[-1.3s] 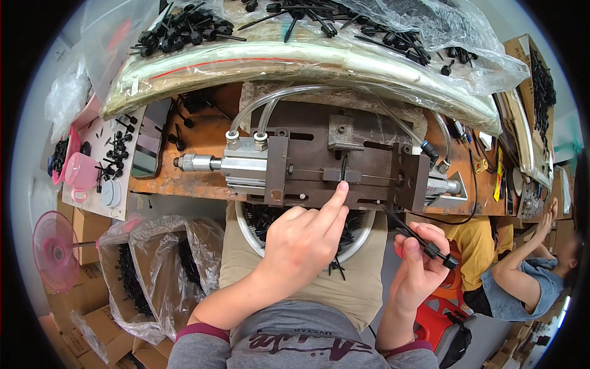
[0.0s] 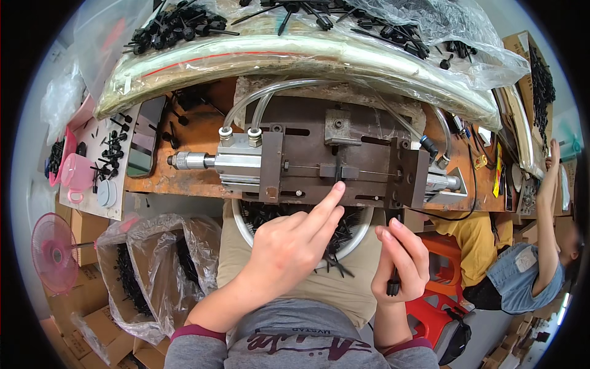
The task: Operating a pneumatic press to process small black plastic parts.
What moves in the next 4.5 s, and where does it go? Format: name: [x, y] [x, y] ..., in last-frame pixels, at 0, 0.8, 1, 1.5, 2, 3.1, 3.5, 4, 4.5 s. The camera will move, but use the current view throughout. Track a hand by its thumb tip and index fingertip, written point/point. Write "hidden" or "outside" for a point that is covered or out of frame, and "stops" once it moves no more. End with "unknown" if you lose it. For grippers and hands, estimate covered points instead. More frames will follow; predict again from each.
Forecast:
black plastic stem with knob: [338, 172] [341, 163] [342, 163] [335, 208] [296, 251] [276, 236] [266, 229] [45, 165] hidden
black plastic stem with knob: [395, 254] [408, 233] [408, 231] [371, 187] [343, 164] hidden hidden hidden hidden
left hand: [324, 230]/[333, 212] [328, 222]/[333, 208] [327, 223]/[333, 208] [326, 257]/[328, 242] [316, 284]/[317, 239] [299, 259]/[314, 251] [308, 240]/[306, 233] [68, 72]/[69, 65] unknown
right hand: [376, 245]/[386, 231] [361, 267]/[398, 248] [360, 267]/[397, 243] [358, 225]/[368, 211] [337, 217]/[344, 206] [366, 211]/[358, 199] [321, 244]/[319, 229] [371, 232]/[386, 185] [378, 246]/[394, 218]

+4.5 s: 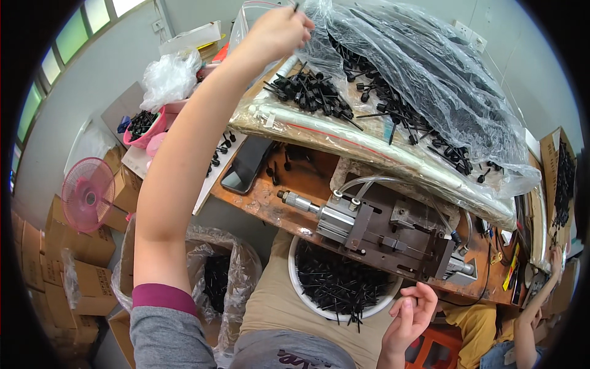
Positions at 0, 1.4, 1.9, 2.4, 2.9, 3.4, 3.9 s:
handful of black plastic stems: hidden [432, 136] [442, 154] [381, 246] [350, 273] [356, 279] [369, 293]
black plastic stem with knob: hidden hidden hidden [391, 286] [393, 240] [394, 239] [392, 257]
left hand: [307, 17]/[312, 35] [426, 133]/[427, 126] [452, 145]/[450, 150] [383, 236]/[388, 237] [350, 267]/[374, 257] [354, 269]/[375, 263] [368, 288]/[380, 279]
right hand: [405, 300]/[421, 283] [386, 309]/[392, 299] [397, 298]/[416, 284] [374, 310]/[393, 297] [383, 274]/[388, 269] [387, 272]/[389, 269] [363, 314]/[378, 295]

